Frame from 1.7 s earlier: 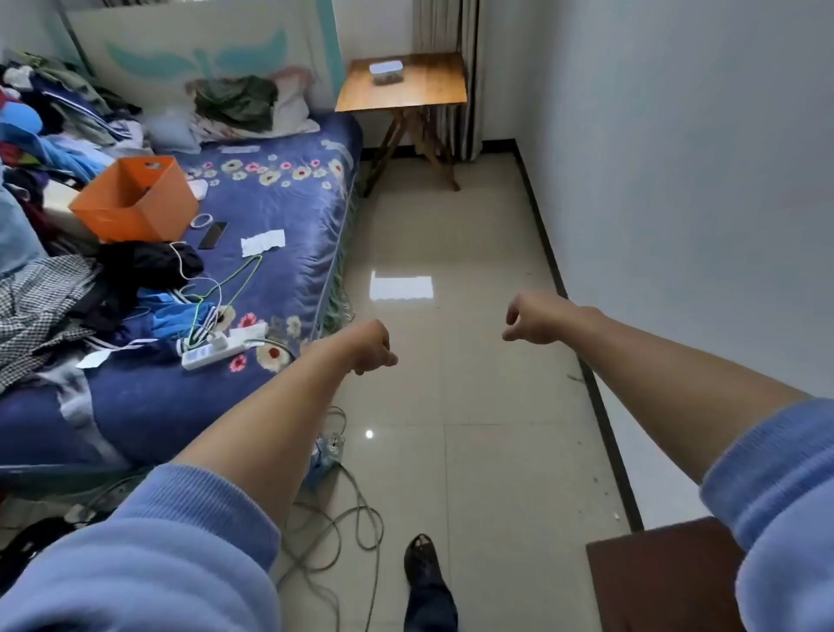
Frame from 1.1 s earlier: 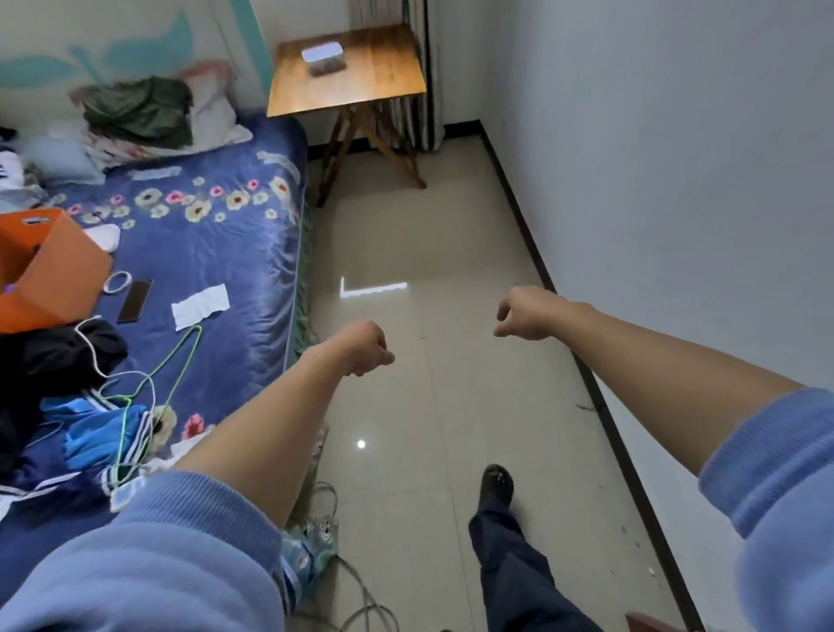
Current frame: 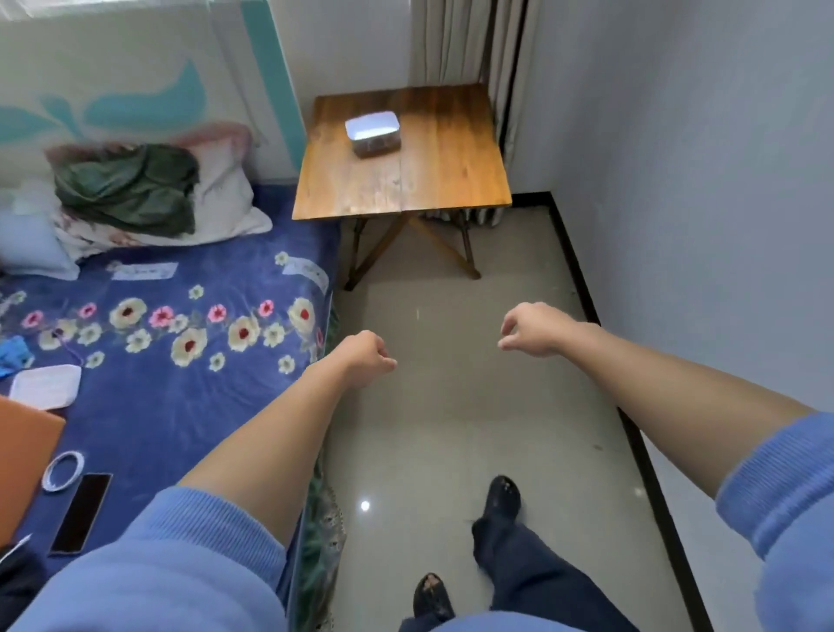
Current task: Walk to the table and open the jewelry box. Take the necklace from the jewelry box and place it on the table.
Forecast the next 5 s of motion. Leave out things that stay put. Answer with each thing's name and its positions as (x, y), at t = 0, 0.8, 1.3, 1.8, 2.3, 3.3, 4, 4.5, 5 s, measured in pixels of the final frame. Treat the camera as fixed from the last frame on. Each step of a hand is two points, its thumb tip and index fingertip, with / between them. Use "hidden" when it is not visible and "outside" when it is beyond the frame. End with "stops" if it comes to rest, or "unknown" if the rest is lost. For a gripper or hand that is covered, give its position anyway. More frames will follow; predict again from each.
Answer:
left hand: (393, 362)/(383, 369) (366, 180)/(360, 188) (355, 132)/(351, 138) (353, 127)/(353, 133) (351, 132)/(353, 133) (347, 136)/(345, 146) stops
right hand: (497, 346)/(502, 340) (433, 166)/(438, 168) (408, 126)/(414, 131) (399, 120)/(403, 122) (392, 126)/(393, 129) (387, 93)/(392, 99) (388, 104)/(391, 106) (393, 135)/(392, 137) (389, 139)/(391, 138)

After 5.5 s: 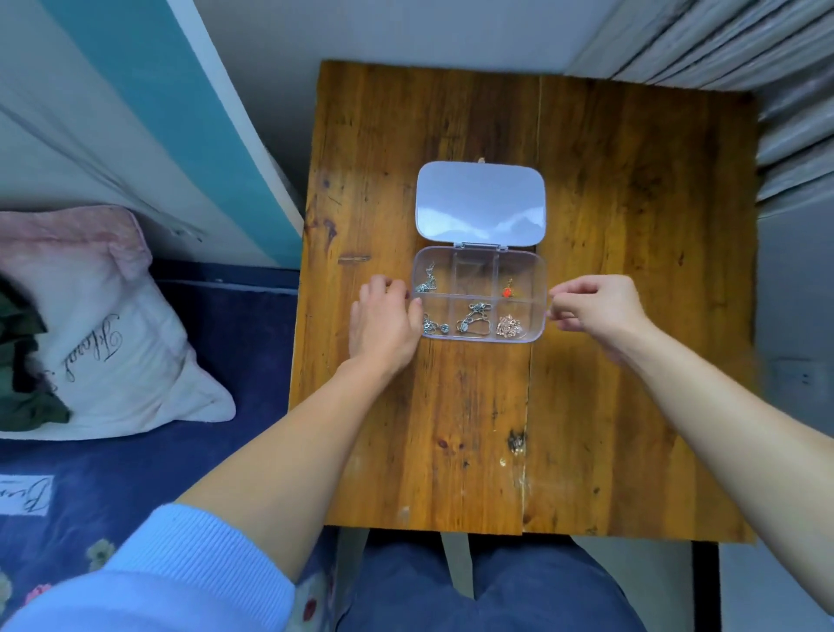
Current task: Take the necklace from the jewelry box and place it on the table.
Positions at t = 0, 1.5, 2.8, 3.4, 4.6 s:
gold necklace with red pendant: (512, 291) (518, 378) (474, 392) (361, 396) (351, 398)
left hand: (415, 294)/(404, 292) (497, 380)/(490, 384) (424, 367)/(427, 370) (340, 315)/(343, 310) (413, 282)/(406, 294)
right hand: (554, 311)/(549, 302) (560, 379)/(556, 379) (527, 426)/(527, 423) (377, 474)/(388, 483) (481, 317)/(484, 318)

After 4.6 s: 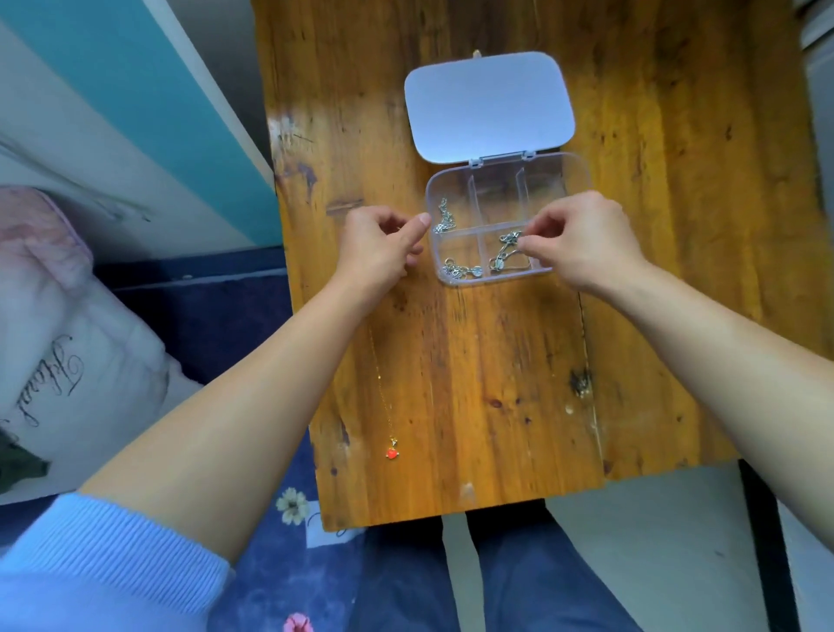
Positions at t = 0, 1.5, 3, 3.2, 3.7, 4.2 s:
silver necklace with round white pendant: (509, 250) (552, 262) (502, 309) (490, 313) (456, 324) (430, 359)
left hand: (426, 213)/(420, 232) (515, 240)/(522, 234) (460, 316)/(451, 322) (435, 314)/(432, 318) (376, 274)/(380, 280) (409, 265)/(404, 268)
right hand: (517, 242)/(521, 242) (596, 292)/(601, 277) (560, 307)/(558, 300) (569, 310)/(555, 305) (527, 374)/(526, 374) (447, 445)/(457, 451)

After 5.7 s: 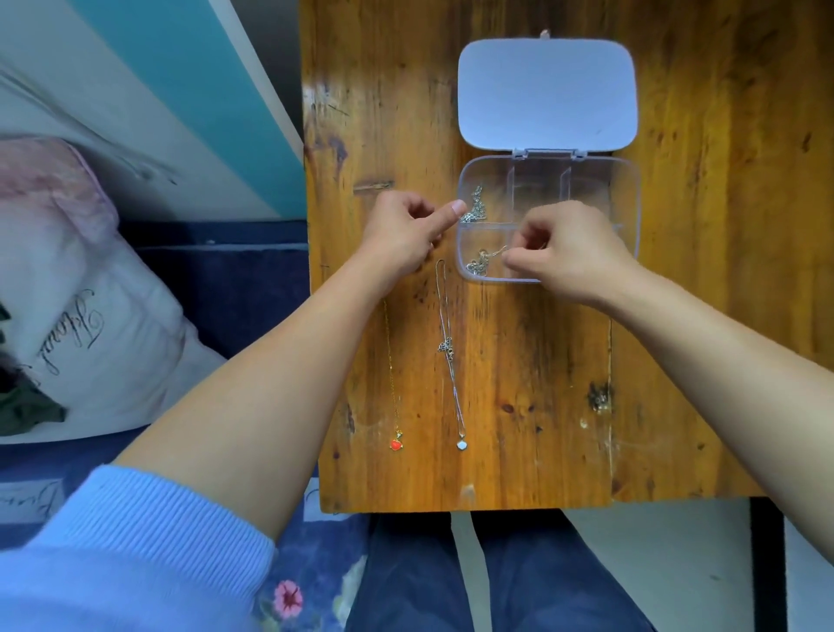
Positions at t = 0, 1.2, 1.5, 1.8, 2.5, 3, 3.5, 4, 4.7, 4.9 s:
silver necklace with round white pendant: (485, 259) (585, 284) (551, 293) (560, 310) (562, 372) (515, 369) (506, 373) (502, 363) stops
rose gold necklace with flower pendant: (591, 269) (591, 269) (591, 269) (591, 269) (591, 269) (591, 269) (591, 269) (591, 269) (588, 230) (585, 230)
left hand: (464, 199)/(444, 228) (540, 260)/(528, 266) (461, 264)/(468, 269) (438, 289)/(441, 282) (552, 297)/(559, 307) (487, 288)/(485, 296) (489, 283)/(494, 283) (443, 203)/(453, 221) (475, 228)/(463, 243) (475, 229)/(464, 243)
right hand: (506, 258)/(517, 263) (630, 320)/(629, 305) (623, 327)/(621, 313) (593, 357)/(592, 348) (585, 435)/(576, 433) (545, 456)/(547, 457) (507, 448)/(521, 457) (619, 273)/(616, 271) (610, 215)/(608, 200) (603, 214)/(600, 200)

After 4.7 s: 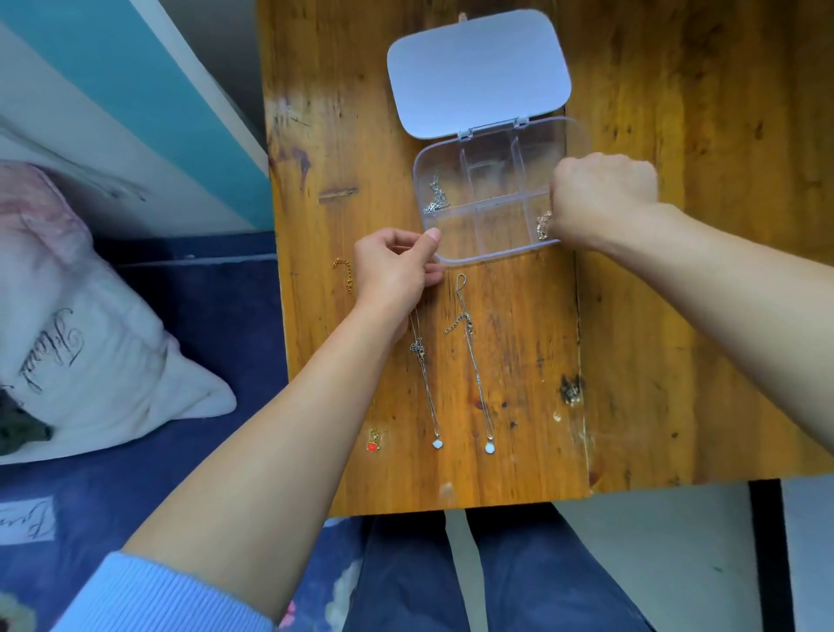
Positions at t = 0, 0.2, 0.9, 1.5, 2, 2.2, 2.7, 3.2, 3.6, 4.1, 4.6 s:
rose gold necklace with flower pendant: (545, 225) (542, 226) (621, 234) (627, 241) (579, 281) (539, 318) (534, 374) stops
left hand: (435, 229)/(426, 245) (436, 231)/(427, 244) (577, 234)/(585, 214) (578, 225)/(566, 228) (535, 221)/(545, 229) (473, 260)/(487, 251) (515, 284)/(517, 285) (528, 281)/(516, 279) (422, 229)/(416, 239) (426, 236)/(416, 246) (424, 236)/(414, 241)
right hand: (568, 210)/(566, 196) (561, 209)/(558, 196) (645, 252)/(637, 252) (666, 251)/(651, 252) (615, 322)/(608, 319) (585, 382)/(581, 379) (543, 447)/(554, 452) (539, 433)/(561, 448) (567, 271)/(571, 282) (430, 190)/(410, 193) (438, 205)/(437, 200)

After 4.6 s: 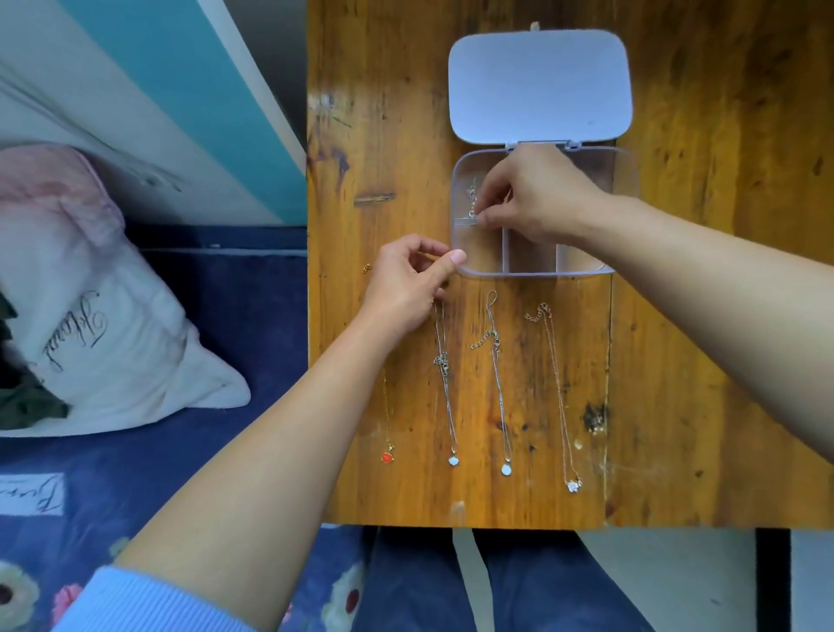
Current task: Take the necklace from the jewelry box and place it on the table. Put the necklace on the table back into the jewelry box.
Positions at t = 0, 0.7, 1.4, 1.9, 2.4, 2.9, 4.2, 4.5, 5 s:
rose gold necklace with flower pendant: (558, 390) (558, 390) (558, 390) (558, 390) (558, 390) (558, 390) (566, 361) (595, 271) (676, 130)
thin silver necklace with crystal pendant: (473, 208) (560, 276) (616, 309) (610, 368) (604, 395) (604, 404) stops
left hand: (460, 250)/(449, 253) (528, 266)/(535, 230) (576, 239)/(548, 273) (585, 291)/(582, 311) (592, 300)/(581, 302) (576, 287)/(560, 279) (469, 248)/(450, 248) (470, 248)/(445, 255) (472, 248)/(444, 260)
right hand: (477, 219)/(476, 214) (585, 291)/(588, 288) (652, 345)/(650, 339) (632, 434)/(634, 433) (599, 466)/(615, 488) (624, 394)/(633, 401) (583, 301)/(582, 303) (645, 212)/(638, 206) (782, 44)/(761, 39)

